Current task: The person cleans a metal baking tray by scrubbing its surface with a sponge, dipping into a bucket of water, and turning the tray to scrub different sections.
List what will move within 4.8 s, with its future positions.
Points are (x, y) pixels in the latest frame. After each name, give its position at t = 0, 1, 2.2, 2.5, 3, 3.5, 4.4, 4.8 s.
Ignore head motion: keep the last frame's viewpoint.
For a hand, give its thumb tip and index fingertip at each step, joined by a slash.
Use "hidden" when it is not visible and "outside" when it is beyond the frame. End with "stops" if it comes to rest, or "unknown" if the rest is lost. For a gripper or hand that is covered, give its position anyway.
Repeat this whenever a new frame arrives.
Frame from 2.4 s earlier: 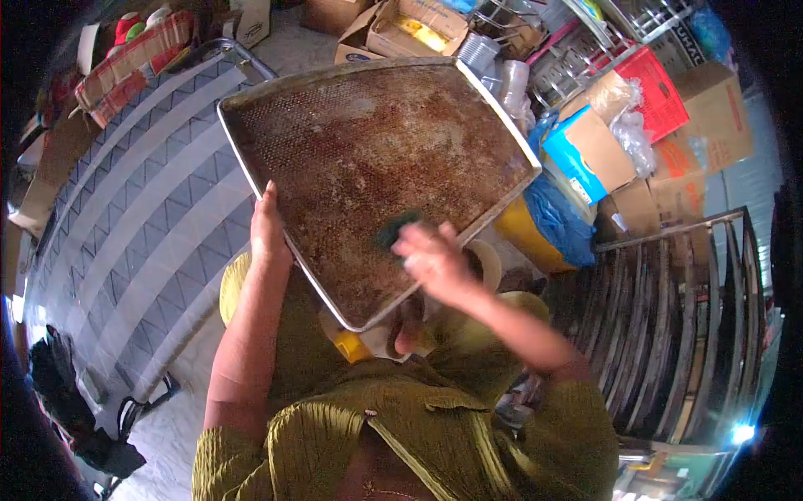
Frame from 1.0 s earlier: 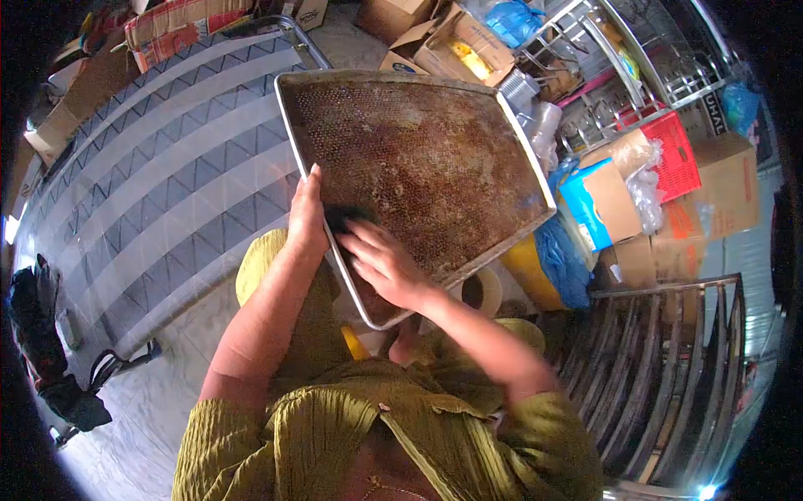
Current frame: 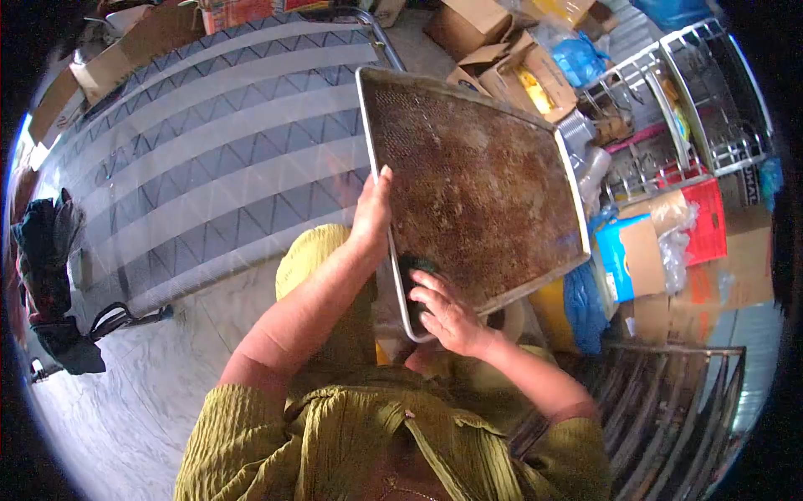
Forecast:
rusty metal baking tray: (470, 194) (475, 188) (473, 173) (478, 185) (481, 186) (485, 196) (489, 200) (483, 197)
green scouring pad: (420, 271) (423, 267) (501, 123) (396, 84) (539, 161) (474, 140) (414, 213) (554, 230)
left hand: (385, 171)/(388, 170) (394, 178)/(396, 168) (398, 200)/(399, 175) (396, 203)/(397, 179) (402, 196)/(401, 180) (393, 180)/(399, 182) stops
right hand: (422, 313)/(413, 291) (425, 307)/(415, 281) (494, 124)/(498, 122) (398, 108)/(398, 96) (535, 167)/(539, 163) (466, 166)/(463, 153) (436, 247)/(431, 228) (540, 238)/(542, 227)

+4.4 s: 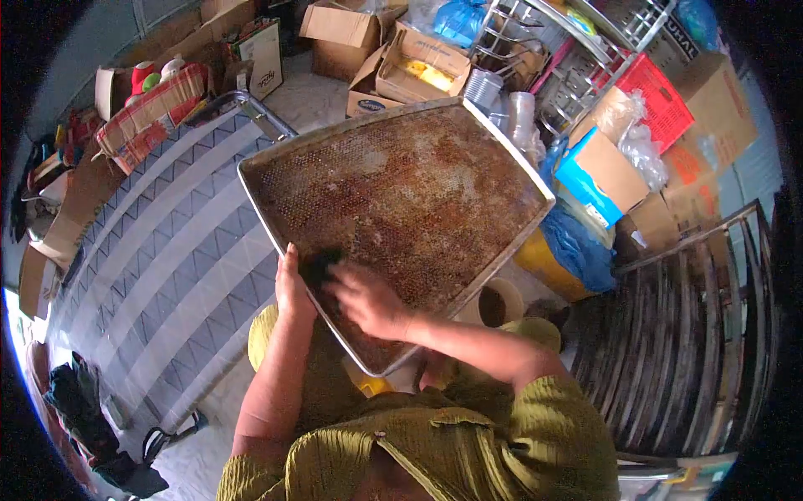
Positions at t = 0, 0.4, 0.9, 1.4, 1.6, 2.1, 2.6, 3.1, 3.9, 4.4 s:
rusty metal baking tray: (395, 215) (383, 218) (390, 222) (378, 227) (382, 222) (378, 222) (382, 216) (375, 216) (385, 227) (387, 227)
green scouring pad: (322, 267) (493, 200) (312, 247) (471, 245) (377, 296) (419, 210) (366, 320) (381, 264) (387, 290) (474, 254)
right hand: (358, 286)/(343, 273) (482, 215)/(481, 204) (347, 270)/(329, 258) (458, 267)/(467, 248) (388, 332)/(384, 310) (410, 240)/(411, 220) (392, 316)/(371, 295) (393, 286)/(385, 255) (409, 314)/(393, 296) (453, 273)/(467, 279)

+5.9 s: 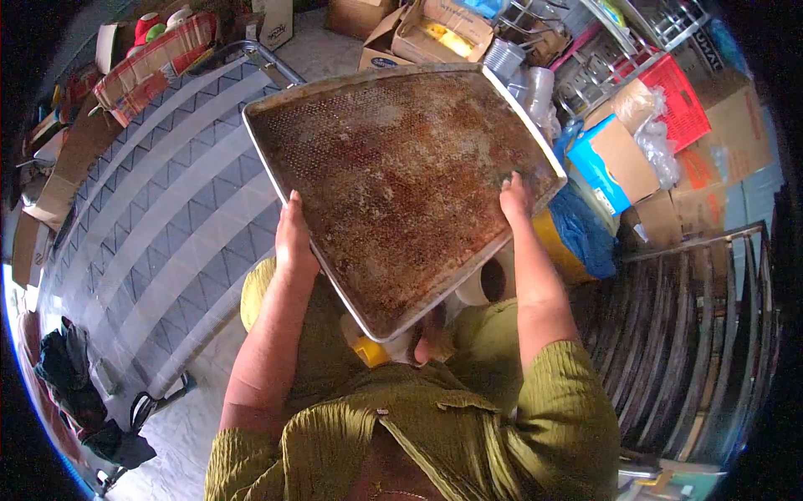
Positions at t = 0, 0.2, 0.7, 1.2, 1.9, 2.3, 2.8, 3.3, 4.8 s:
rusty metal baking tray: (401, 182) (405, 180) (417, 173) (412, 174) (406, 174) (401, 173) (386, 174) (386, 173) (409, 178)
green scouring pad: (509, 180) (464, 150) (420, 124) (537, 172) (435, 131) (325, 239) (374, 105) (318, 215) (284, 168)
right hand: (499, 176)/(508, 167) (446, 165)/(450, 153) (431, 139)/(424, 135) (528, 176)/(533, 175) (430, 150)/(430, 137) (352, 263)/(331, 246) (370, 125)/(368, 109) (336, 230)/(310, 212) (296, 192)/(290, 171)

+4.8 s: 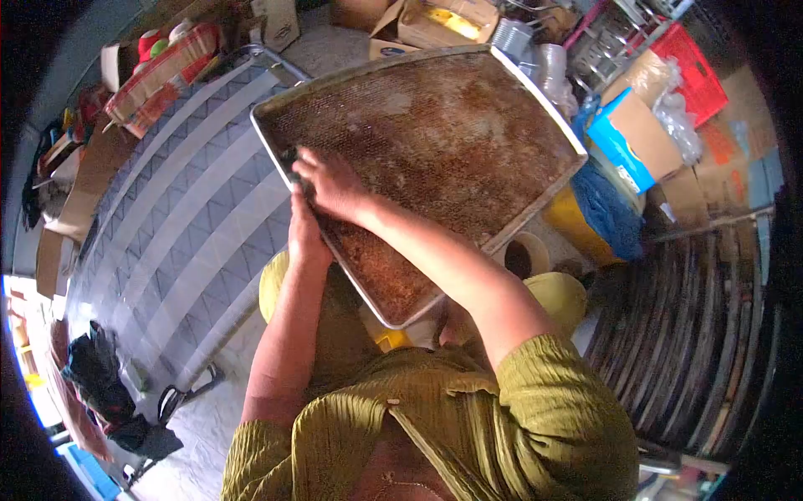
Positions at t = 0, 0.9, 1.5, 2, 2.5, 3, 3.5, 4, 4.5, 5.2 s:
rusty metal baking tray: (418, 163) (470, 169) (494, 181) (484, 177) (441, 159) (425, 161) (430, 164) stops
green scouring pad: (294, 163) (479, 213) stops
left hand: (293, 188)/(318, 183) (329, 195)/(346, 192) (329, 191)/(350, 183) (324, 190)/(340, 173) (305, 189)/(321, 183) (310, 188)/(322, 182) (307, 187)/(322, 182) (305, 187)/(323, 180) (308, 185)/(325, 179) (303, 189)/(318, 180)
right hand: (307, 184)/(299, 164) (502, 225)/(529, 194) (522, 222)/(533, 211) (518, 216)/(520, 216) (501, 219)/(506, 211) (498, 235)/(512, 219) stops

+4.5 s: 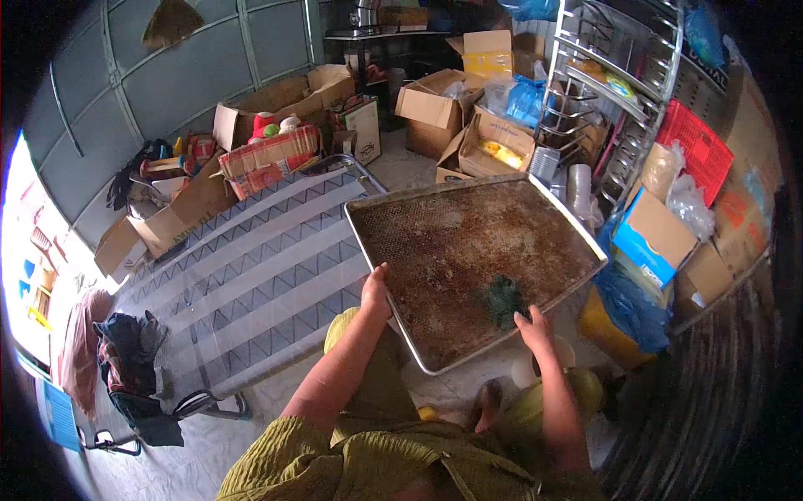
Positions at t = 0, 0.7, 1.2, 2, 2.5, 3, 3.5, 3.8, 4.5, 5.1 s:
rusty metal baking tray: (470, 261) (470, 262) (476, 248) (469, 266) (468, 266) (457, 264) (453, 260) (459, 256) stops
green scouring pad: (503, 301) (503, 301) (503, 301) (503, 301) (503, 301) (503, 301) (513, 253) (431, 264) (506, 270) (559, 263)
right hand: (516, 314)/(532, 305) (517, 315)/(529, 310) (563, 474)/(497, 275) outside/(317, 359) (500, 481)/(447, 338) (475, 299)/(470, 264) (503, 256)/(509, 249) (419, 276)/(419, 262) (498, 279)/(504, 274) (552, 264)/(561, 260)

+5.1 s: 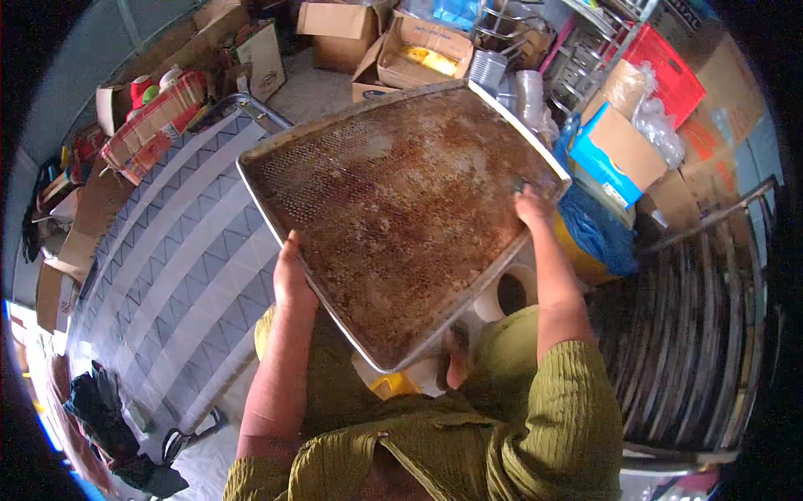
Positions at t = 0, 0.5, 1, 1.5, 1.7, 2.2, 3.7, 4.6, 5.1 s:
rusty metal baking tray: (401, 207) (385, 214) (367, 202) (373, 200) (394, 205) (407, 212) (408, 209) (400, 208) (383, 213)
green scouring pad: (521, 189) (443, 269) (288, 237) (231, 163) (267, 235) (407, 343) (534, 210) (363, 269) (471, 174)
left hand: (291, 232)/(306, 227) (287, 235)/(306, 229) (265, 239)/(298, 229) (248, 238)/(289, 216) (245, 242)/(284, 219) (302, 239)/(291, 220) (294, 233)/(291, 222) stops
right hand: (514, 194)/(523, 187) (433, 295)/(442, 264) (296, 239)/(275, 219) (230, 173)/(232, 165) (273, 245)/(267, 230) (428, 341)/(416, 327) (536, 215)/(538, 207) (378, 288)/(368, 262) (462, 187)/(466, 173)

